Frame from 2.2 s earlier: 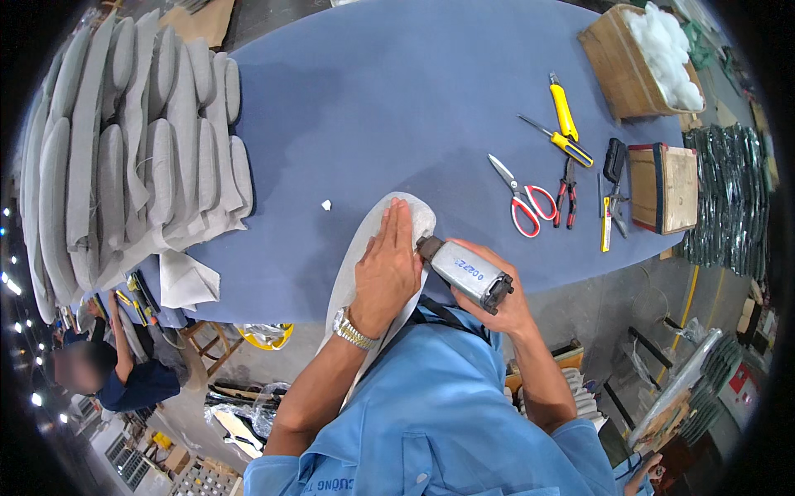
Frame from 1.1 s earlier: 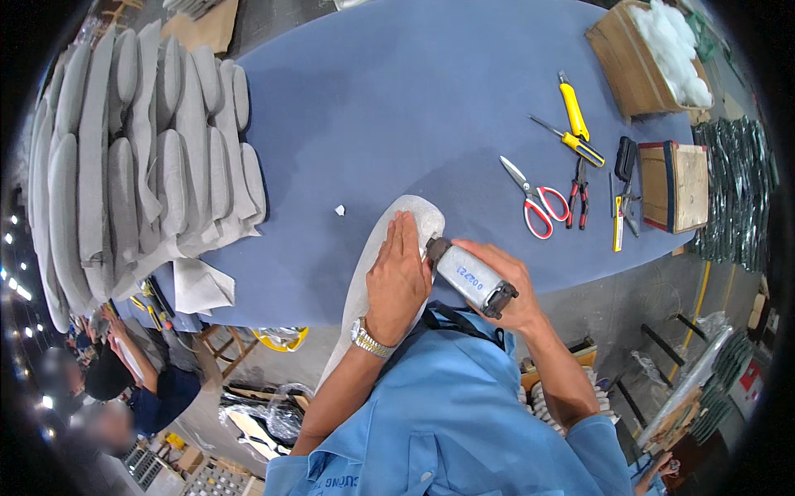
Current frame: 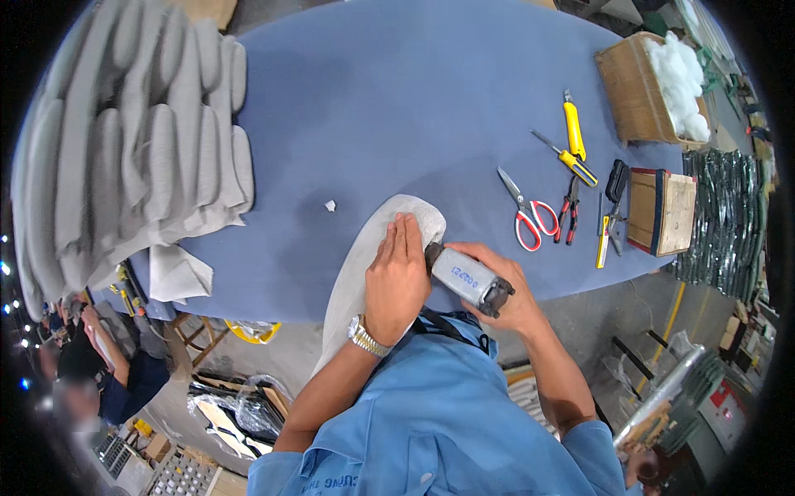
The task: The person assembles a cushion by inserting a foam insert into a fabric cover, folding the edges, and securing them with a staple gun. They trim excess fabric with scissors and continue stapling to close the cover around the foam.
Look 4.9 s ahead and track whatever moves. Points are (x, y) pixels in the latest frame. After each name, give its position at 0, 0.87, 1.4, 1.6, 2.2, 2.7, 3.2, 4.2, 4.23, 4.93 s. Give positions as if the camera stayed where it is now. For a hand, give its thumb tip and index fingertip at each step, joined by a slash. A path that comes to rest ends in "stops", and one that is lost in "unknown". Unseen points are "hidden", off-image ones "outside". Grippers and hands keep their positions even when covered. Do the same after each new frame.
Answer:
grey fabric-covered cushion: (356, 285) (382, 305) (351, 312) (263, 373) (385, 278) (341, 291) (358, 307) (350, 316) (352, 316) (340, 303)
silver pneumatic staple gun: (468, 278) (514, 348) stops
red and white scissors: (527, 210) (527, 210) (527, 210) (527, 210) (527, 210) (516, 196) (559, 209) (403, 337) (404, 337) (388, 334)
left hand: (414, 258)/(407, 216) (403, 240)/(400, 216) (308, 296)/(279, 221) (239, 392)/(126, 408) (304, 322)/(258, 293) (262, 314)/(238, 324) (288, 334)/(274, 325) (297, 346)/(283, 335) (297, 346)/(283, 335) (283, 330)/(272, 325)
right hand: (460, 303)/(451, 246) (415, 266)/(414, 232) (395, 285)/(358, 269) (326, 342)/(280, 307) (260, 283)/(301, 245) (519, 217)/(529, 195) (536, 235)/(544, 189) (404, 366)/(390, 315) (402, 367)/(389, 316) (397, 372)/(381, 310)

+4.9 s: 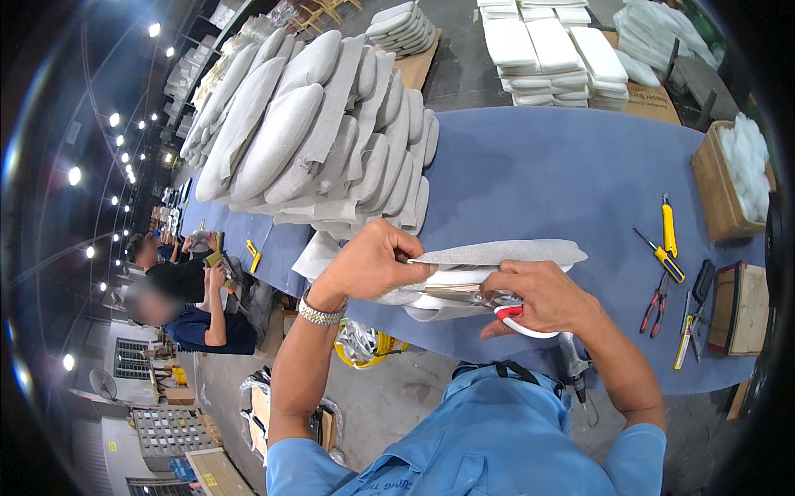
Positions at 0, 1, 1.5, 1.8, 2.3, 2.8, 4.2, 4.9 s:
grey fabric-covered cushion: (470, 273) (469, 272) (470, 271) (472, 271) (479, 261) (487, 266) (494, 260) (486, 251)
red and white scissors: (491, 305) (491, 303) (489, 305) (489, 304) (514, 298) (603, 273) (620, 276) (620, 276)
left hand: (428, 272)/(421, 272) (434, 264)/(415, 270) (437, 265)/(420, 271) (436, 264)/(420, 270) (455, 214)/(433, 243) (446, 179)/(451, 216) (455, 164)/(474, 188) (412, 139)/(427, 167)
right hand: (484, 342)/(491, 299) (479, 337)/(489, 297) (472, 335)/(487, 300) (474, 327)/(488, 298) (497, 330)/(504, 287) (595, 286)/(612, 259) (494, 249)/(499, 237) (464, 318)/(459, 306)

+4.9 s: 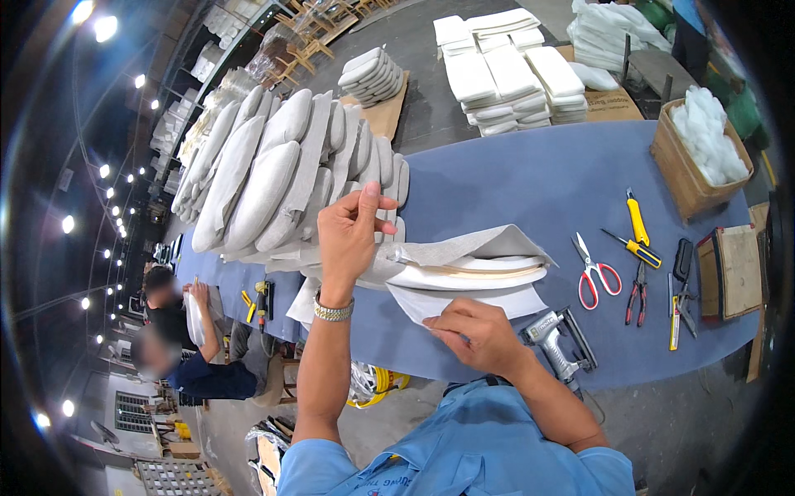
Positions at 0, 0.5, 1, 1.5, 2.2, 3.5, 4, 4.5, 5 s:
grey fabric-covered cushion: (447, 270) (431, 252) (461, 220) (493, 232) (474, 268) (452, 329) (445, 322) (420, 320) (421, 318)
left hand: (372, 183)/(390, 206) (388, 160)/(404, 183) (387, 185)/(367, 159) (480, 283)/(483, 267) (415, 330)/(412, 283) (413, 338)/(420, 334) (413, 331)/(423, 330) (411, 367)/(396, 335) (412, 368)/(405, 352)
right hand: (438, 333)/(431, 322) (433, 268)/(442, 254) (507, 210)/(510, 205) (534, 229)/(535, 226) (575, 244)/(570, 229) (440, 362)/(447, 381) (420, 350)/(434, 377) (402, 338)/(418, 360) (397, 336)/(409, 360)

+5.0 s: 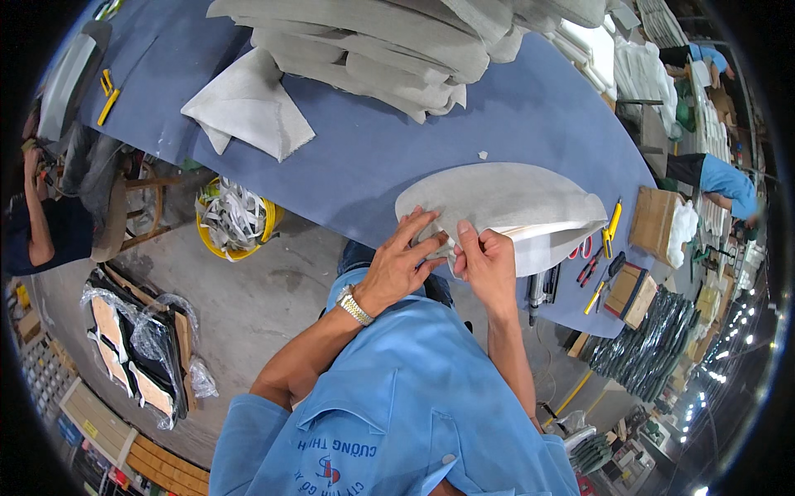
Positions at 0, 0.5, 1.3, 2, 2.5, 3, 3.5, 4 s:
grey fabric-covered cushion: (501, 213) (501, 213) (511, 194) (513, 195) (513, 193) (509, 180) (515, 192) (514, 205)
silver pneumatic staple gun: (542, 288) (542, 288) (542, 288) (542, 288) (542, 288) (542, 288) (542, 288) (540, 266)
left hand: (436, 263)/(440, 241) (439, 257)/(431, 217) (440, 234)/(450, 198) (438, 235)/(439, 210) (431, 231)/(446, 204) (430, 228)/(413, 185) (437, 234)/(426, 190) (439, 238)/(431, 193)
right hand: (460, 224)/(459, 260) (461, 237)/(461, 268) (470, 205)/(466, 232) (468, 205)/(460, 231) (464, 211)/(461, 237) (438, 212)/(436, 224) (442, 233)/(436, 236) (530, 273)/(549, 264)

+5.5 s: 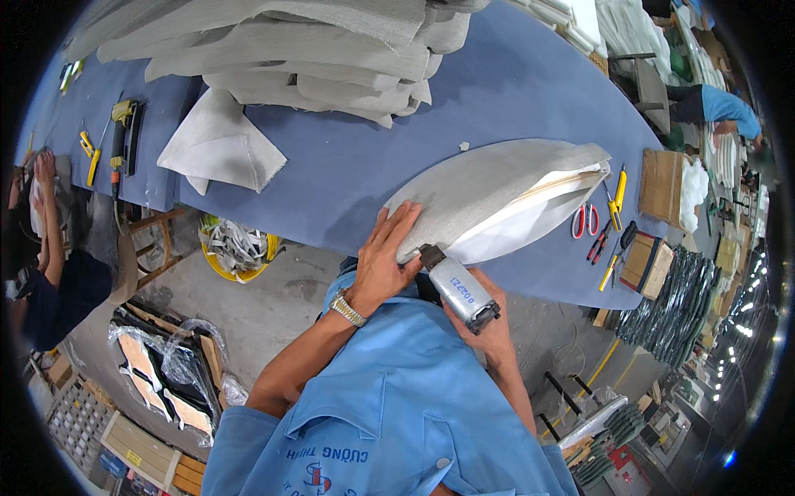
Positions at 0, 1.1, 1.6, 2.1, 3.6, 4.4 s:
grey fabric-covered cushion: (497, 201) (496, 203) (491, 213) (489, 206) (544, 242) (540, 244)
silver pneumatic staple gun: (460, 289) (471, 308) (549, 258) stops
left hand: (420, 256)/(418, 205) (421, 257)/(402, 202) (422, 277)/(402, 226) (397, 279)/(388, 237) (525, 273)/(561, 230) (528, 277)/(560, 226)
right hand: (445, 303)/(452, 282) (462, 318)/(472, 293) (546, 249)/(553, 243) (550, 209)/(554, 214) (553, 271)/(561, 271) (553, 264)/(557, 257)

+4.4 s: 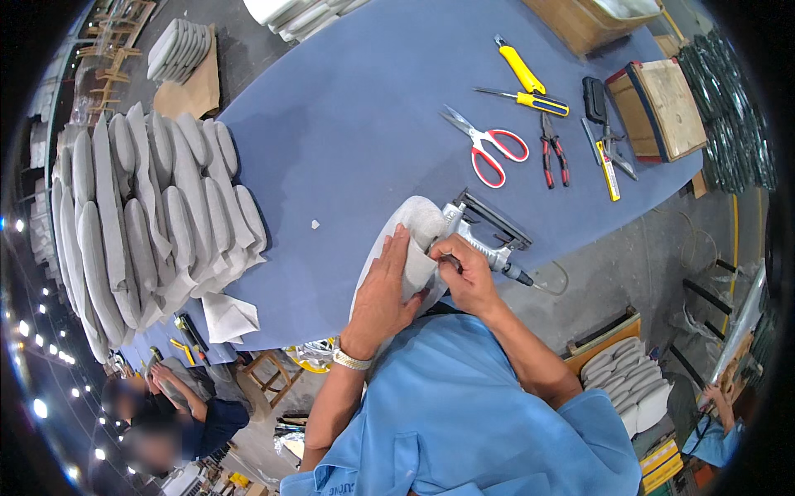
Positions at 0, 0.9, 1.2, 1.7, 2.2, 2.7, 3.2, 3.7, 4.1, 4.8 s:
grey fabric-covered cushion: (391, 267) (386, 274) (381, 294) (369, 276) (390, 259) (392, 283) (379, 283) stops
silver pneumatic staple gun: (484, 236) (484, 236) (484, 236) (484, 236) (484, 236) (481, 222) (497, 229) (471, 254) (472, 258) (478, 255)
left hand: (421, 296)/(404, 228) (413, 294)/(418, 233) (402, 264)/(394, 211) (377, 194)/(372, 174) (392, 198)/(378, 174) (418, 212)/(389, 192) (430, 234)/(392, 209) (427, 247)/(395, 213) (432, 252)/(401, 210) (434, 260)/(405, 210)
right hand: (439, 265)/(436, 256) (436, 262)/(454, 273) (414, 230)/(429, 240) (388, 192)/(400, 203) (427, 200)/(431, 202) (480, 233)/(470, 193) (485, 257)/(486, 210) (466, 276)/(453, 227) stops

